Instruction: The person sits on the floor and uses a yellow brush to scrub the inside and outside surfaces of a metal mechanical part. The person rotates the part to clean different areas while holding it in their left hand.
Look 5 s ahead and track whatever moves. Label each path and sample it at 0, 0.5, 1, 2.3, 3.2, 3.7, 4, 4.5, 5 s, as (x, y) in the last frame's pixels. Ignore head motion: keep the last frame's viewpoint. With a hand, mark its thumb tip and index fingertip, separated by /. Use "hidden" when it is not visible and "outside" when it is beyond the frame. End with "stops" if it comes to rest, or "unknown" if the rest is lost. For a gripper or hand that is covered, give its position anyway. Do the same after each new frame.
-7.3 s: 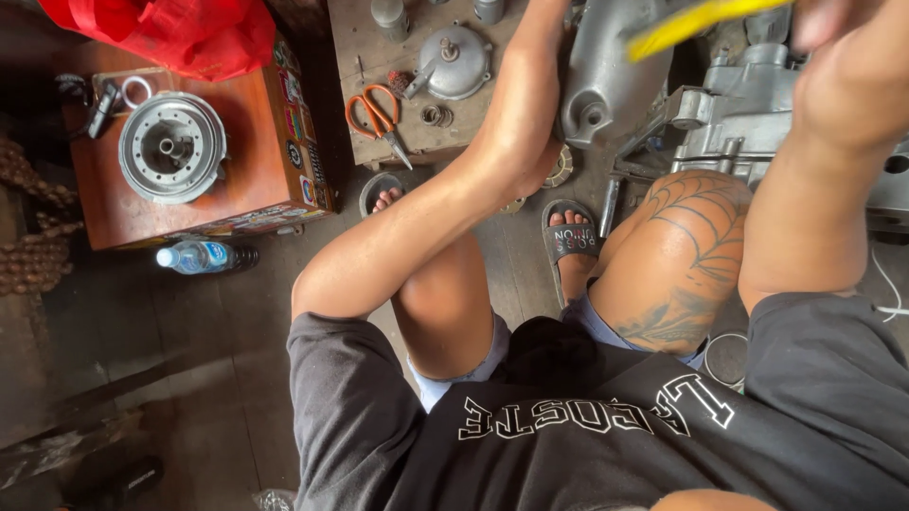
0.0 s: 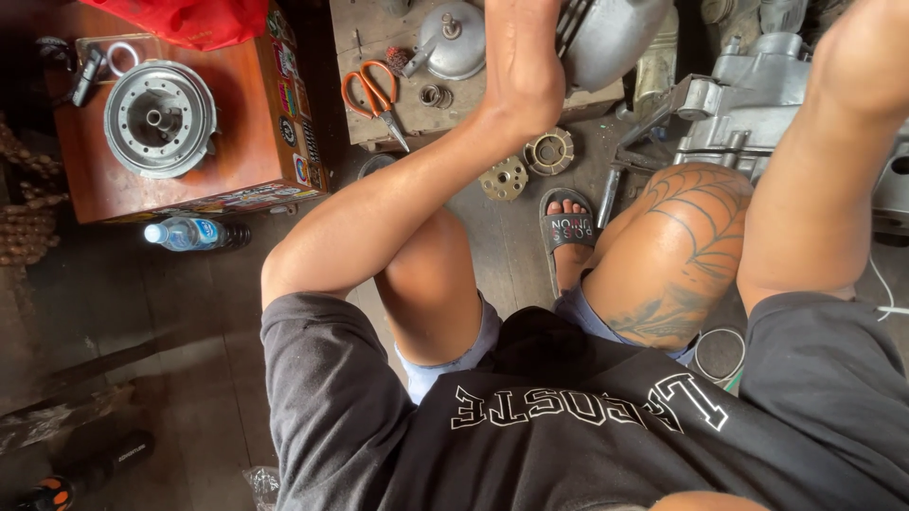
yellow wire brush: hidden hidden outside outside outside outside outside outside (820, 9)
metal gear selector housing: (611, 35) (622, 48) (626, 73) (590, 84) (594, 66) (594, 73) (595, 73) (589, 72) (587, 79)
left hand: outside/(567, 14) outside/(560, 23) outside outside/(607, 22) outside/(624, 12) outside/(637, 15) outside/(636, 20) outside/(634, 15) outside/(629, 20)

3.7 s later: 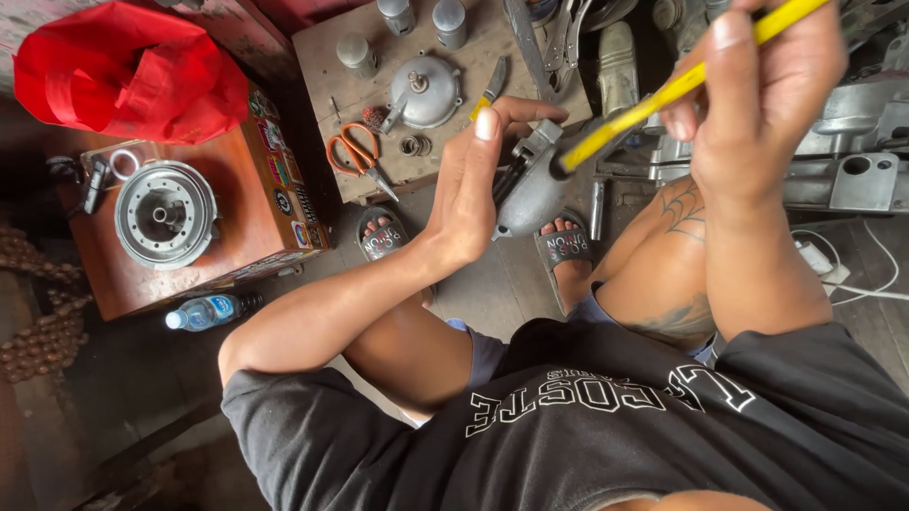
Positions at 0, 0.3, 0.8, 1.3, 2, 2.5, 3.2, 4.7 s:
yellow wire brush: (689, 82) (701, 74) (703, 95) (718, 97) (697, 96) (710, 117) (737, 94) (722, 116)
metal gear selector housing: (531, 182) (532, 180) (527, 182) (525, 192) (525, 180) (530, 187) (542, 199) (548, 216)
left hand: (483, 111)/(562, 119) (486, 113)/(563, 123) (480, 121)/(559, 123) (476, 135)/(554, 131) (479, 116)/(558, 118) (484, 124)/(565, 123) (496, 132)/(579, 134) (560, 164)/(590, 156)
right hand: (734, 12)/(739, 20) (749, 11)/(754, 16) (747, 34)/(758, 24) (765, 44)/(752, 72) (748, 41)/(759, 29) (760, 58)/(757, 78) (809, 39)/(786, 43) (761, 68)/(756, 61)

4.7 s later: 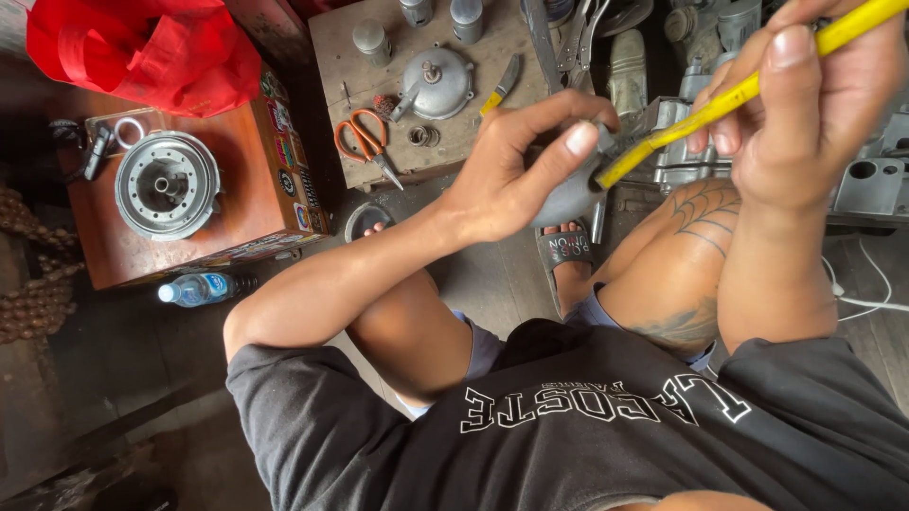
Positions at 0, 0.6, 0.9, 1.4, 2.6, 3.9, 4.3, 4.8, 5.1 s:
yellow wire brush: (750, 88) (751, 73) (740, 92) (736, 83) (643, 108) (771, 59) (694, 105) (743, 106) (717, 143)
metal gear selector housing: (568, 182) (558, 159) (552, 131) (577, 121) (566, 112) (654, 92) (583, 105) (561, 112) (579, 121)
left hand: (587, 124)/(614, 125) (533, 68)/(597, 104) (508, 46)/(574, 70) (528, 49)/(549, 56) (508, 37)/(538, 56) (604, 73)/(628, 32) (523, 37)/(609, 58) (481, 46)/(569, 63) (515, 37)/(604, 62)
right hand: (795, 36)/(788, 33) (814, 41)/(795, 30) (779, 65)/(770, 42) (772, 53)/(760, 35) (683, 58)/(649, 65) (811, 28)/(760, 19) (781, 72)/(727, 73) (853, 160)/(793, 133) (770, 210)/(793, 167)

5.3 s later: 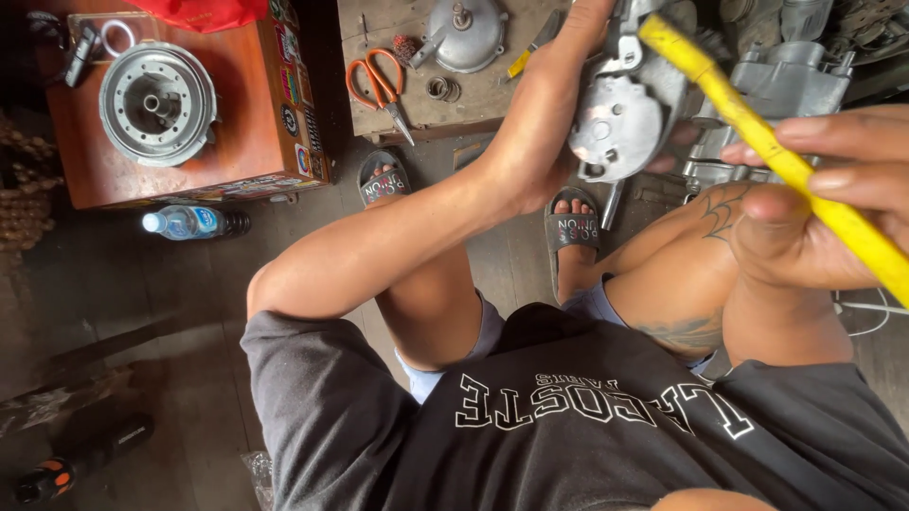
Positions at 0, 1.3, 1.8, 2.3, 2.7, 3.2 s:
yellow wire brush: (774, 152) (756, 202) (773, 193) (721, 243) (697, 191) (717, 181)
metal gear selector housing: (628, 97) (627, 97) (633, 105) (613, 86) stops
left hand: outside/(670, 54) outside/(704, 24) outside/(688, 36) outside/(601, 59) outside/(663, 28) outside/(675, 47)
right hand: (768, 210)/(826, 173) (818, 277)/(769, 234) (801, 278)/(781, 196) (675, 267)/(715, 228) (700, 268)/(676, 222) (712, 242)/(684, 196)

